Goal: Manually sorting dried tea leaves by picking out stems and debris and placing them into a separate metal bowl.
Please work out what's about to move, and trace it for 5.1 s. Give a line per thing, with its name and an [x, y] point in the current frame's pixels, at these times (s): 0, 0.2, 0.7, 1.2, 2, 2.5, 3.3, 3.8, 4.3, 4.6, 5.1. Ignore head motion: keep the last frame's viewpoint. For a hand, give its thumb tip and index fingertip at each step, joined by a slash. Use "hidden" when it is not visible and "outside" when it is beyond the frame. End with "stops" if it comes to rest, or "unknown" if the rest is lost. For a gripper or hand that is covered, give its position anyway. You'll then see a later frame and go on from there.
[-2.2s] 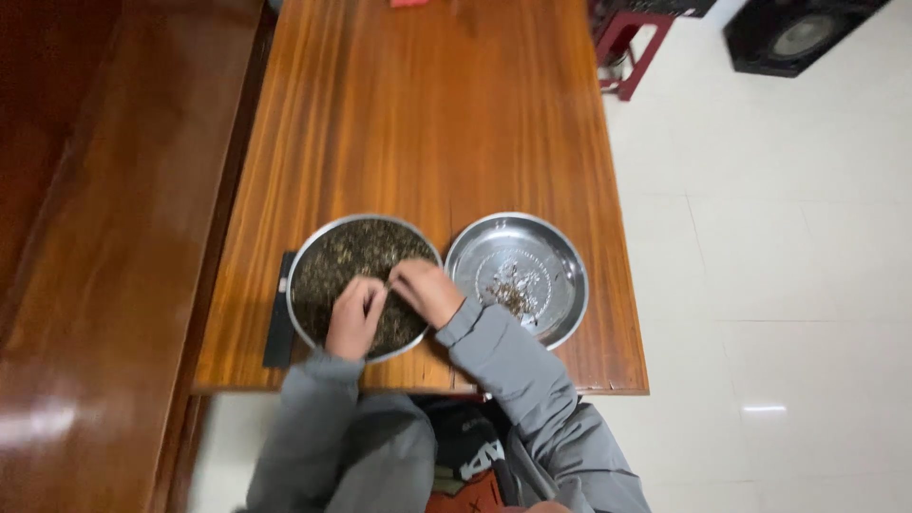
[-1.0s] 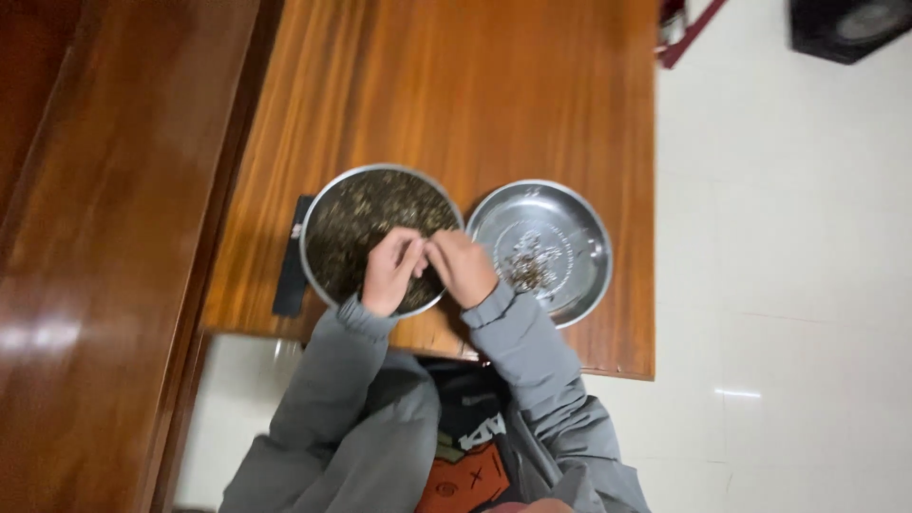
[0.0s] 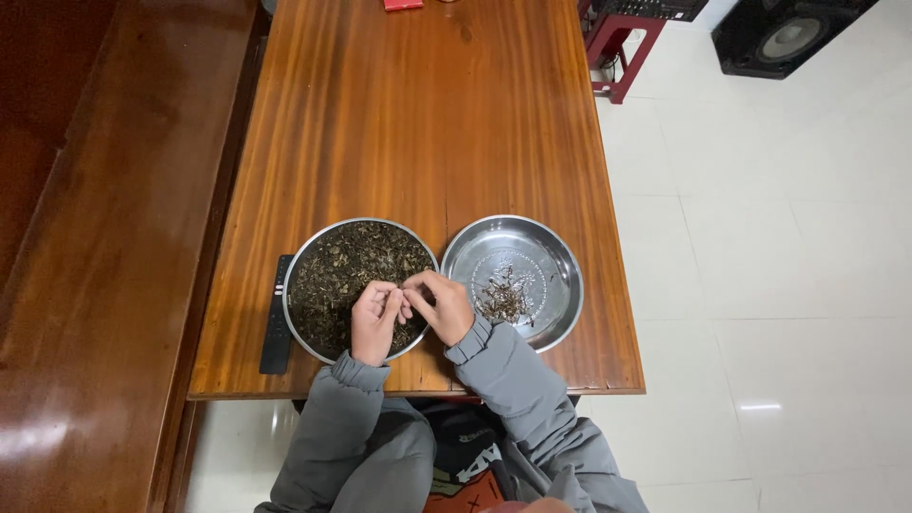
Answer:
left hand: [397, 291]/[401, 292] [394, 290]/[398, 291] [380, 286]/[383, 284] [394, 289]/[397, 288] [398, 294]/[402, 292] [381, 278]/[376, 282] [372, 324]/[363, 300] [373, 319]/[369, 307] stops
right hand: [406, 290]/[405, 286] [405, 291]/[405, 289] [429, 289]/[427, 287] [445, 301]/[450, 289] [409, 302]/[413, 304] [509, 292]/[512, 289] [445, 311]/[450, 308] [390, 316]/[387, 297] [389, 307]/[395, 306] stops

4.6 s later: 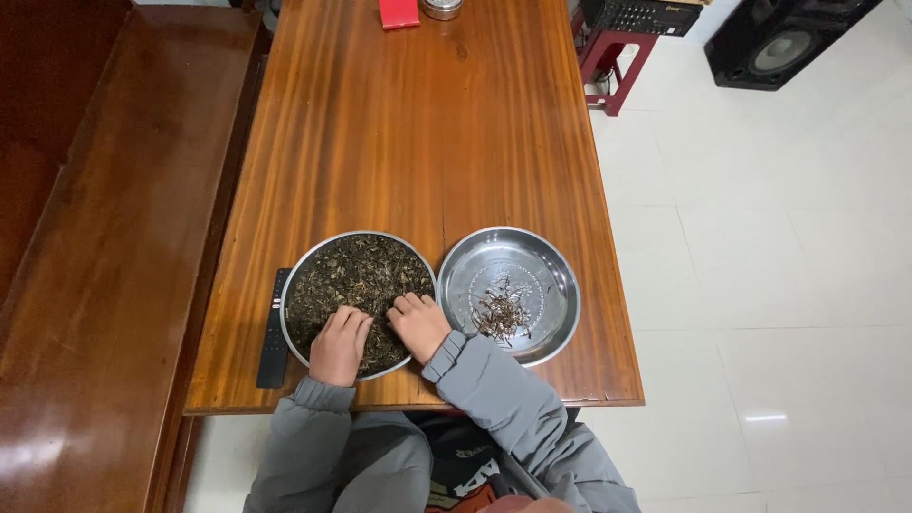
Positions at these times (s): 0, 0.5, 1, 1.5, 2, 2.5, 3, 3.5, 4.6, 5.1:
left hand: [367, 321]/[364, 323] [371, 326]/[368, 318] [372, 323]/[368, 319] [364, 320]/[371, 311] [365, 317]/[357, 291] [364, 315]/[360, 298] [374, 305]/[370, 297] [375, 300]/[375, 284] [369, 302]/[371, 284] [378, 287]/[375, 290]
right hand: [388, 321]/[396, 317] [386, 319]/[392, 316] [389, 317]/[393, 318] [390, 336]/[390, 308] [451, 317]/[454, 298] [459, 320]/[461, 304] stops

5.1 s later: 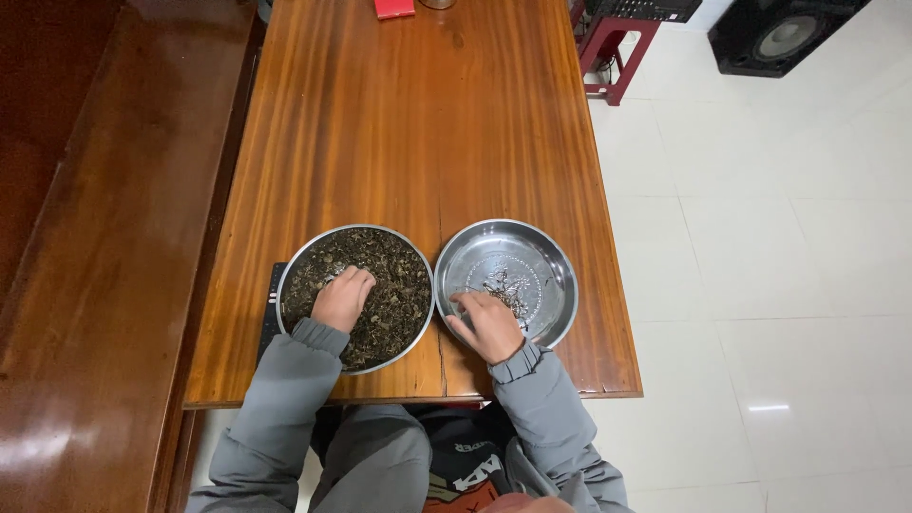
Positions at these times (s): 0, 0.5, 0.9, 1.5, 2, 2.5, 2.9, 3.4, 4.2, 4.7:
thin tea stem: hidden hidden hidden hidden hidden [418, 318] [463, 307] hidden hidden hidden
left hand: [373, 281]/[370, 284] [373, 287]/[370, 276] [375, 290]/[370, 275] [349, 268]/[339, 274] [375, 285]/[370, 279] [411, 322]/[403, 321] [394, 306]/[385, 313] [388, 293]/[377, 293] [380, 299]/[379, 290] [369, 308]/[372, 287]
right hand: [449, 318]/[451, 301] [447, 320]/[450, 303] [460, 326]/[465, 311] [500, 306]/[504, 290] [495, 311]/[499, 294] [419, 322]/[424, 312] [458, 308]/[464, 308] [472, 299]/[478, 295] [456, 313]/[461, 304] [449, 313]/[453, 305]

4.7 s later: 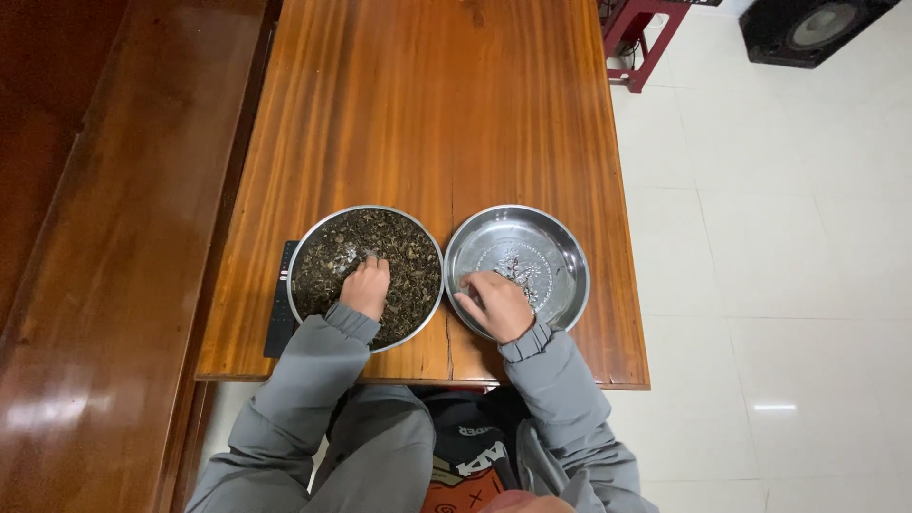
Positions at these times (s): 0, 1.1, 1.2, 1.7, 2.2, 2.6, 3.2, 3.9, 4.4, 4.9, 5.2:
pinch of tea stems: hidden [379, 271] [378, 272] [372, 276] [384, 299] [383, 300] [383, 302] [384, 302] [389, 305] [390, 306] [397, 305]
left hand: [378, 285]/[381, 265] [375, 270]/[374, 267] [374, 269]/[376, 266] [364, 267]/[371, 272] [380, 296]/[384, 296] [377, 294]/[383, 294] [380, 301]/[383, 304] [382, 300]/[386, 298] [386, 302]/[389, 299] [387, 302]/[392, 301] [392, 302]/[397, 300]
right hand: [457, 293]/[462, 285] [409, 255]/[406, 250] [407, 260]/[407, 254] [390, 258]/[393, 248] [386, 259]/[381, 244] [380, 259]/[385, 248] [383, 239]/[390, 236] [378, 243]/[383, 245] [363, 254]/[371, 255] [367, 243]/[374, 247] [382, 246]/[384, 247]

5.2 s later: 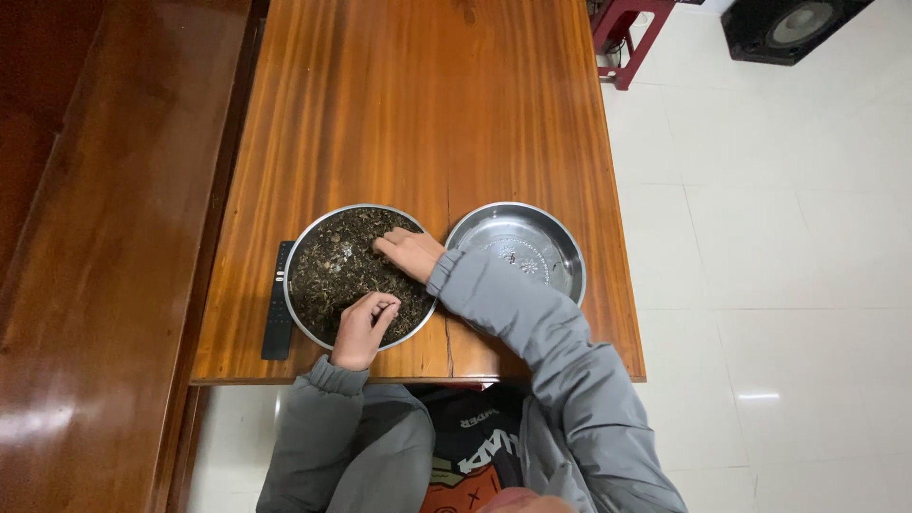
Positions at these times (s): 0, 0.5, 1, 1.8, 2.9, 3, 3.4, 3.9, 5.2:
pinch of tea stems: [398, 306] [462, 291] hidden hidden hidden hidden hidden hidden hidden
left hand: [392, 304]/[397, 301] [461, 291]/[461, 294] [481, 294]/[476, 299] [418, 265]/[411, 257] [407, 266]/[405, 265] [403, 266]/[402, 270] [421, 270]/[418, 262] [415, 270]/[421, 261] [387, 253]/[382, 251]
right hand: [381, 247]/[383, 248] [480, 271]/[482, 266] [516, 287]/[518, 280] [492, 301]/[494, 295] [485, 301]/[487, 295] [481, 301]/[483, 295] [475, 303]/[477, 295] [483, 300]/[484, 292] [473, 306]/[474, 298]

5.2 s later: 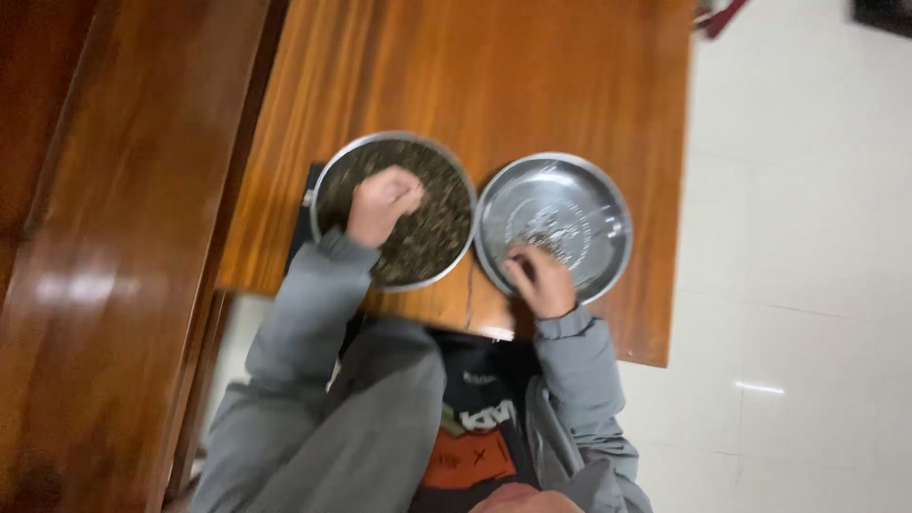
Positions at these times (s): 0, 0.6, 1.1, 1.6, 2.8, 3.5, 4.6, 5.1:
thin tea stem: hidden [420, 199] [432, 218] [431, 226] hidden hidden hidden hidden
left hand: [423, 195]/[417, 192] [414, 195]/[416, 191] [424, 212]/[426, 208] [405, 206]/[406, 202] [467, 240]/[472, 232] [416, 222]/[407, 221] [444, 243]/[447, 231] [402, 194]/[396, 191]
right hand: [504, 266]/[507, 258] [498, 263]/[501, 254] [435, 223]/[438, 216] [434, 230]/[437, 231] [546, 251]/[544, 248] [516, 255]/[519, 249] [447, 248]/[450, 236] [528, 252]/[538, 257]

